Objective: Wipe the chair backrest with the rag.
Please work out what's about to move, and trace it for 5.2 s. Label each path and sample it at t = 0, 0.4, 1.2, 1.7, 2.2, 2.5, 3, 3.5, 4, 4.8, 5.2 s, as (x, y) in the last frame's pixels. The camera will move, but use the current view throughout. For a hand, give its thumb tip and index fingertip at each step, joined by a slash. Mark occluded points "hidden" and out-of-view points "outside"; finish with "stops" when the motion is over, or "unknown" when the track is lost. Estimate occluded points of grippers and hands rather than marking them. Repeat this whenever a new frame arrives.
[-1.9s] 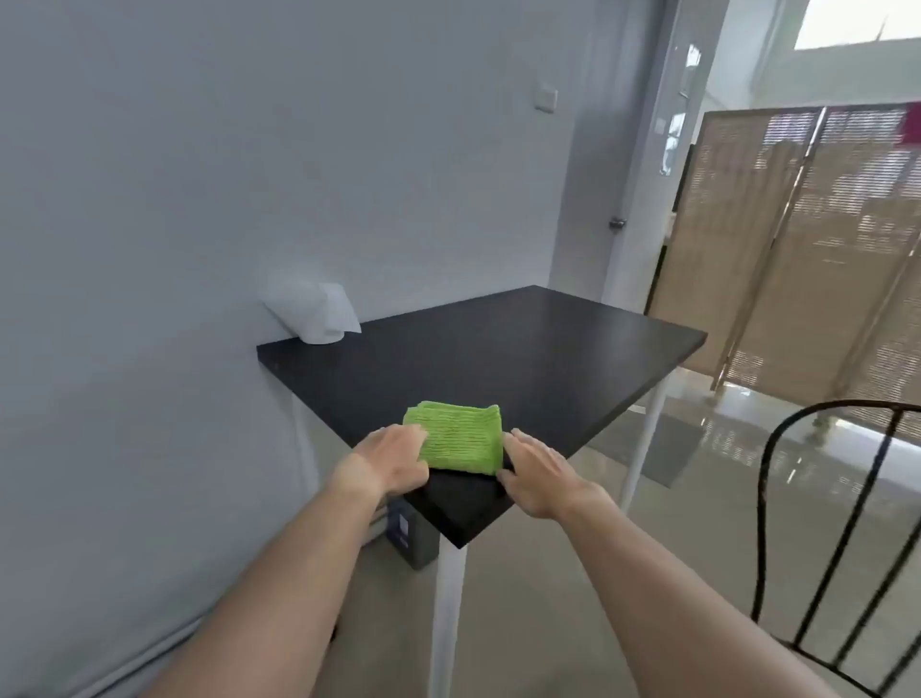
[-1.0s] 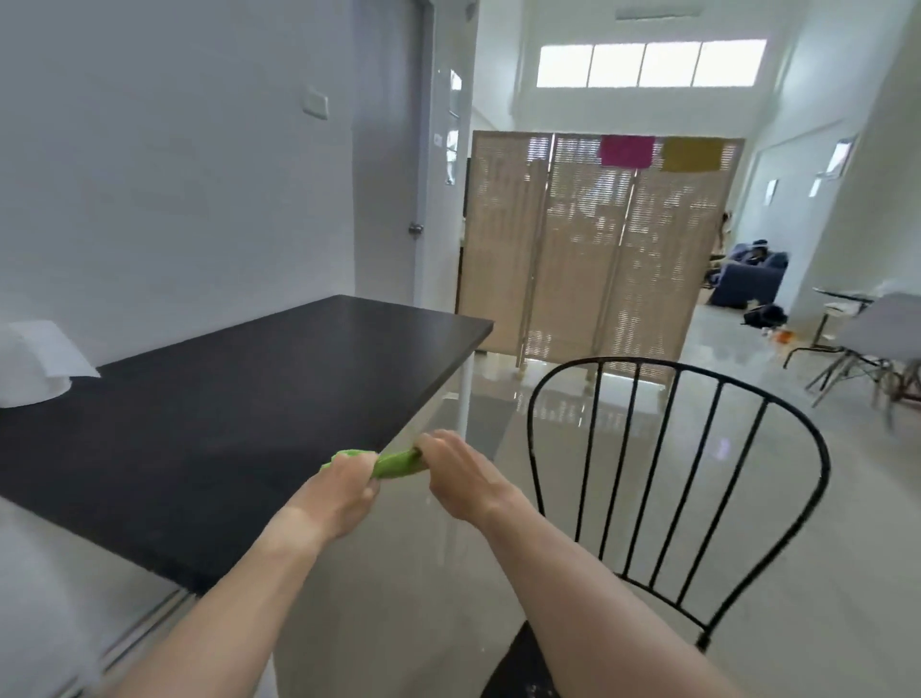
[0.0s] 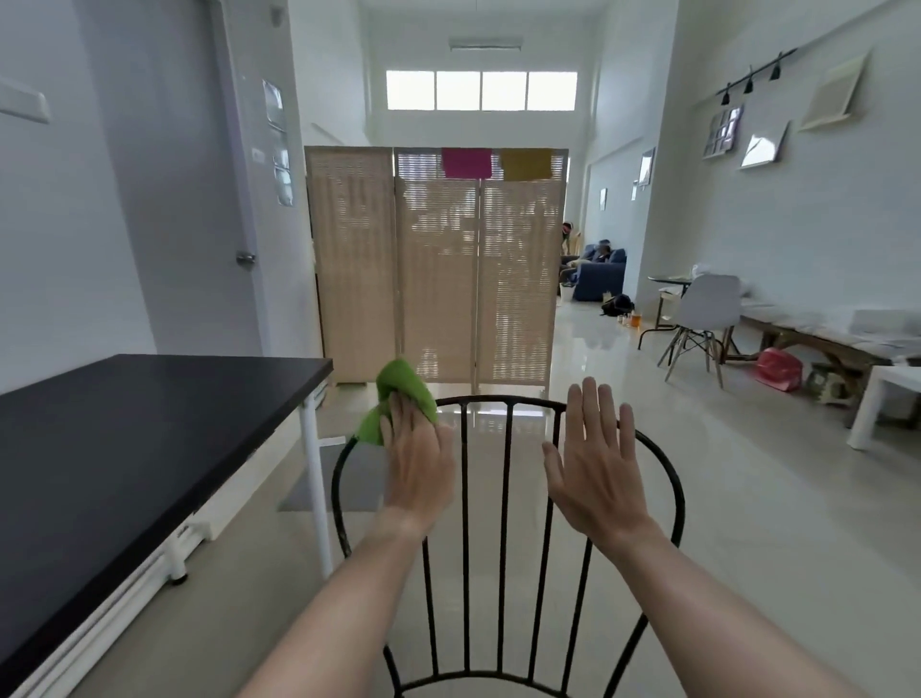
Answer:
green rag: (399, 397) (483, 395) (508, 399) (597, 423) (593, 524) (600, 426) (650, 477) (665, 640) (664, 505) (580, 436) (588, 444)
left hand: (435, 416)/(414, 386) (503, 441)/(498, 390) (527, 429)/(520, 379) (615, 464)/(615, 407) (608, 591)/(607, 539) (636, 479)/(624, 429) (683, 539)/(664, 483) (661, 634)/(634, 579) (706, 536)/(675, 486) (625, 413)/(601, 416) (601, 415)/(554, 399)
right hand: (551, 445)/(582, 395) (578, 458)/(597, 413) (598, 470)/(633, 423) (671, 503)/(713, 458) (663, 569)/(700, 512) (659, 572)/(695, 509) (699, 617)/(732, 563) outside outside (626, 544)/(677, 513) (667, 535)/(685, 473)

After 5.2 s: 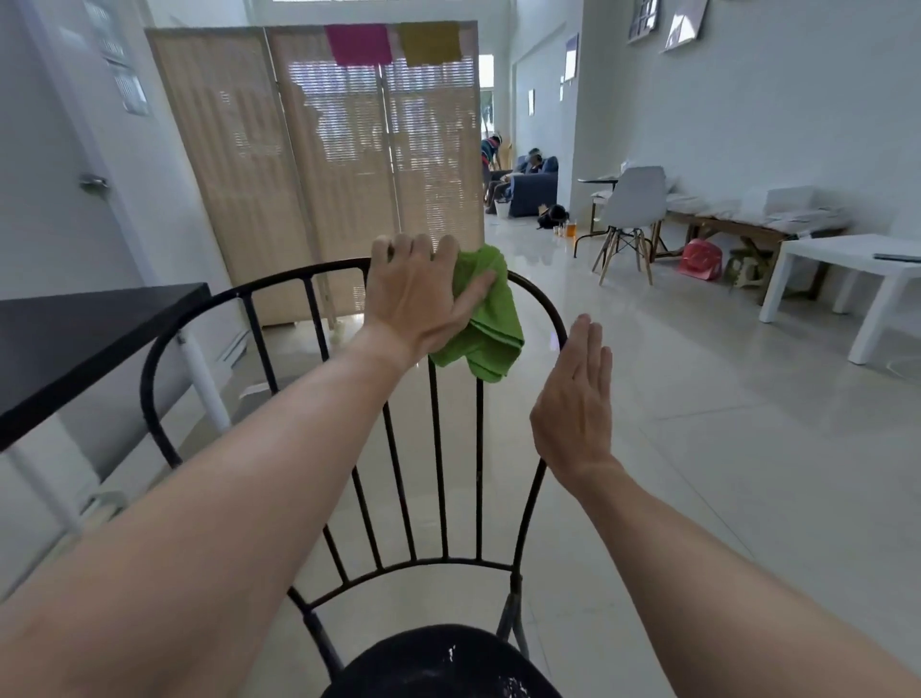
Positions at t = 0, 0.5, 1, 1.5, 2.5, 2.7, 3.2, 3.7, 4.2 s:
green rag: (478, 312) (397, 293) (309, 299) (466, 434) (390, 186) (397, 225) (404, 345) (447, 571) (355, 417)
left hand: (487, 273)/(435, 267) (386, 276)/(374, 237) (299, 278)/(295, 250) (482, 466)/(456, 396) (375, 189)/(307, 134) (397, 244)/(353, 188) (402, 372)/(373, 308) (436, 615)/(422, 544) (345, 428)/(328, 380)
right hand: (576, 403)/(590, 331) (584, 408)/(598, 337) (578, 403)/(587, 315) (581, 329)/(532, 251) (588, 332)/(536, 282) (589, 331)/(538, 275) (457, 269)/(483, 205) (494, 290)/(476, 227) (495, 291)/(479, 227)

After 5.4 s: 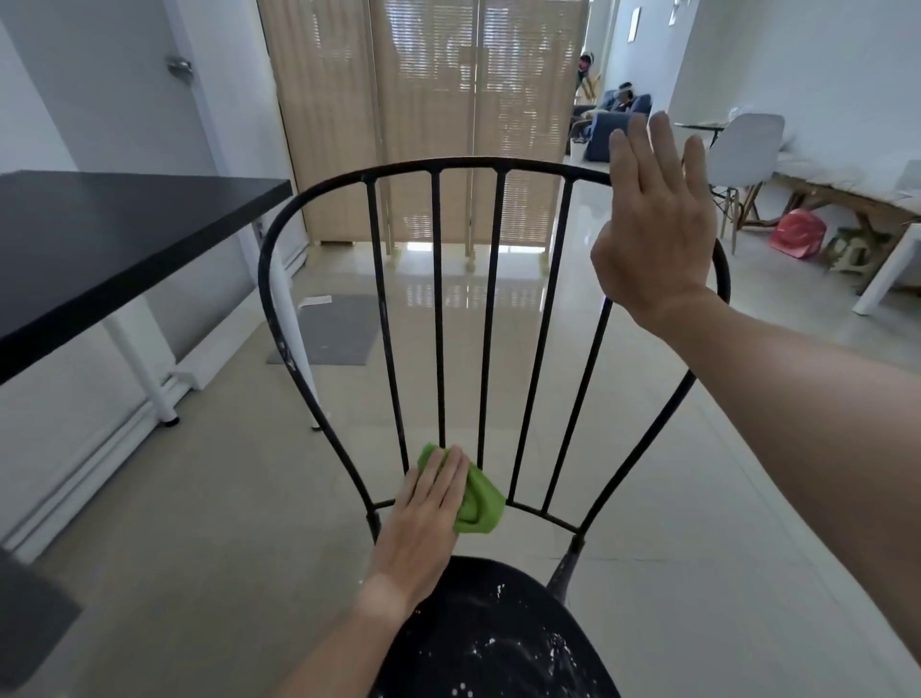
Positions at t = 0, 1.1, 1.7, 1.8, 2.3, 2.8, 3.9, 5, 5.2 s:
green rag: (468, 491) (396, 255) (415, 470) (413, 437) outside (294, 232) (308, 379) (316, 360) (343, 439)
left hand: (442, 515)/(455, 452) (391, 289)/(377, 213) (422, 494)/(377, 453) (415, 454)/(366, 420) (216, 58)/outside (276, 277)/(260, 199) (334, 368)/(267, 327) (316, 420)/(280, 333) (333, 482)/(317, 416)
right hand: (637, 210)/(634, 129) (470, 207)/(486, 137) (458, 216)/(488, 142) (459, 213)/(489, 143) (456, 217)/(487, 141) (463, 219)/(487, 144) (461, 221)/(490, 143) (463, 231)/(491, 153) (462, 240)/(492, 160)

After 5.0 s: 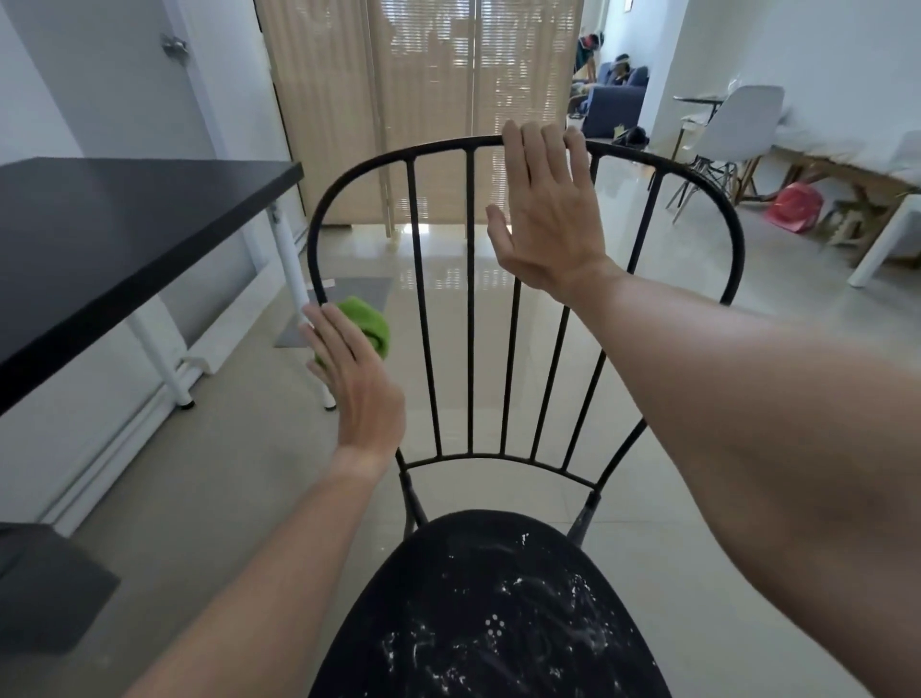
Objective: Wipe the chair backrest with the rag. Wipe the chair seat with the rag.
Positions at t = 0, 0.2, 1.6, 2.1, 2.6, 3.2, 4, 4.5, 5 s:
green rag: (357, 331) (381, 406) (387, 618) (510, 565) (510, 565) outside outside outside (361, 692)
left hand: (358, 387)/(325, 306) (373, 445)/(356, 384) (427, 606)/(403, 552) (556, 590)/(545, 536) (560, 565)/(539, 517) outside/(529, 678) outside outside/(456, 667) outside/(385, 646)
right hand: (494, 206)/(520, 131) (493, 215)/(521, 138) (543, 651)/(558, 569) outside/(662, 641) outside/(658, 645) outside/(665, 659) outside outside/(534, 684) outside/(534, 690)

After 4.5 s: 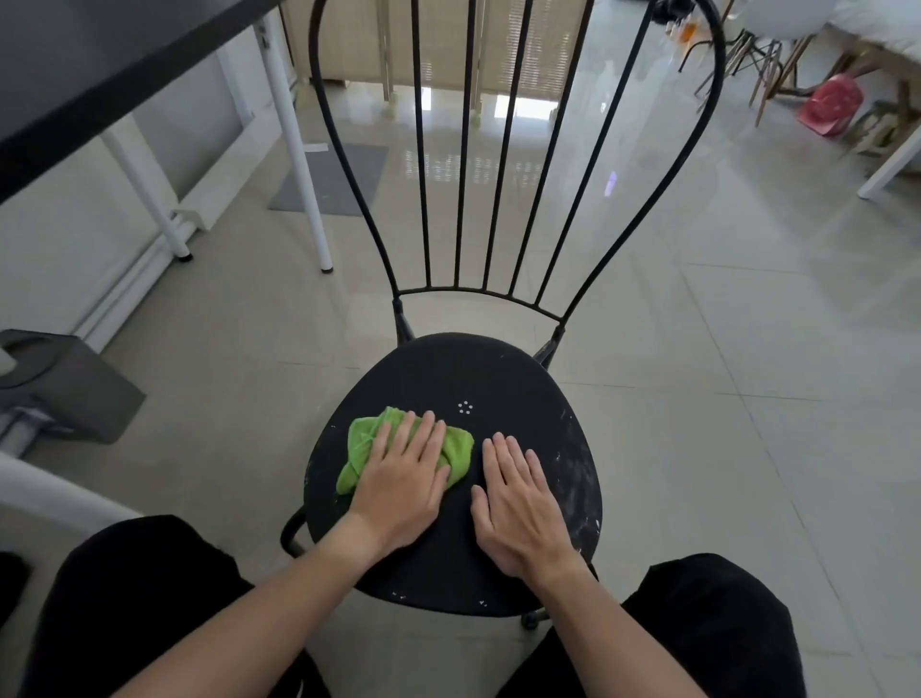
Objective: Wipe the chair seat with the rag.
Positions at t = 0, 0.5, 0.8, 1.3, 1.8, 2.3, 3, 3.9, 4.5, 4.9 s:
green rag: (403, 449) (359, 439) (405, 477) (349, 469) (423, 511) (356, 435) (478, 575) (540, 468) (475, 501) (534, 536)
left hand: (442, 468)/(432, 429) (395, 442)/(378, 416) (446, 505)/(449, 449) (359, 493)/(344, 451) (449, 556)/(462, 495) (371, 449)/(359, 412) (499, 628)/(517, 558) (579, 507)/(585, 463) (500, 529)/(492, 480) (573, 576)/(571, 502)
right hand: (478, 486)/(490, 439) (470, 488)/(489, 443) (461, 476)/(483, 436) (474, 500)/(494, 457) (503, 480)/(524, 438) (545, 485)/(567, 444) (581, 480)/(602, 441) (603, 486)/(624, 447) (592, 511)/(611, 468) (592, 510)/(618, 464)

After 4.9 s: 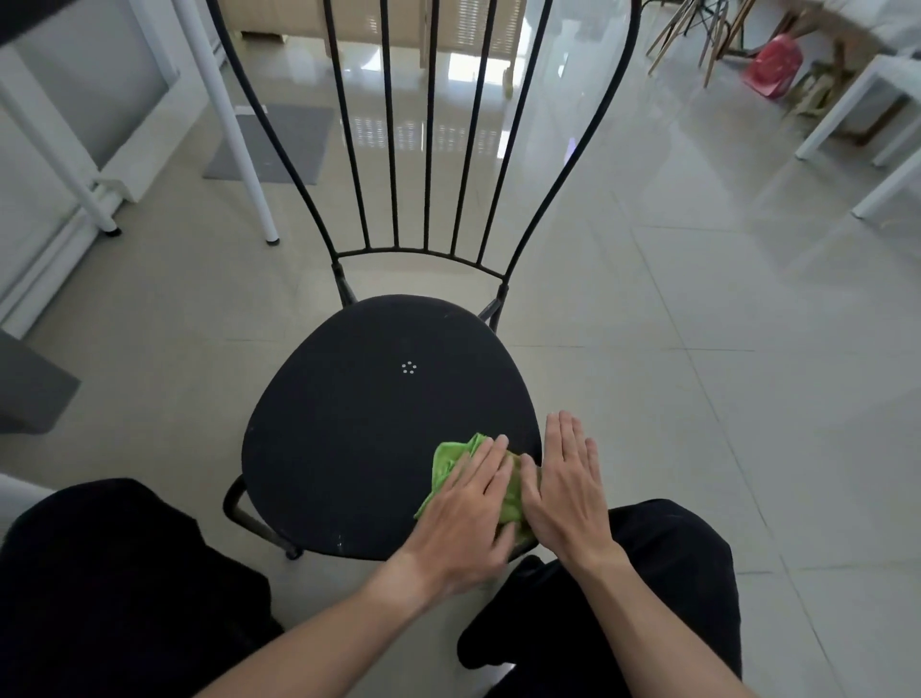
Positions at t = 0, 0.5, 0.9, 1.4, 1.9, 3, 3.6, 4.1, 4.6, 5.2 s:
green rag: (475, 484) (354, 520) (382, 479) (407, 528) (311, 479) (424, 501) (416, 312) (487, 421) (329, 471) (376, 340)
left hand: (512, 516)/(510, 449) (353, 560)/(348, 492) (394, 509)/(372, 454) (425, 574)/(436, 505) (274, 509)/(276, 459) (400, 539)/(411, 482) (417, 327)/(405, 301) (467, 459)/(474, 416) (298, 515)/(302, 463) (372, 368)/(360, 332)
right hand: (530, 455)/(556, 411) (459, 466)/(490, 420) (458, 459)/(492, 411) (444, 450)/(487, 403) (448, 466)/(483, 423) (480, 465)/(502, 429) (509, 457)/(540, 416) (501, 453)/(522, 408) (443, 443)/(470, 397) (474, 436)/(506, 392)

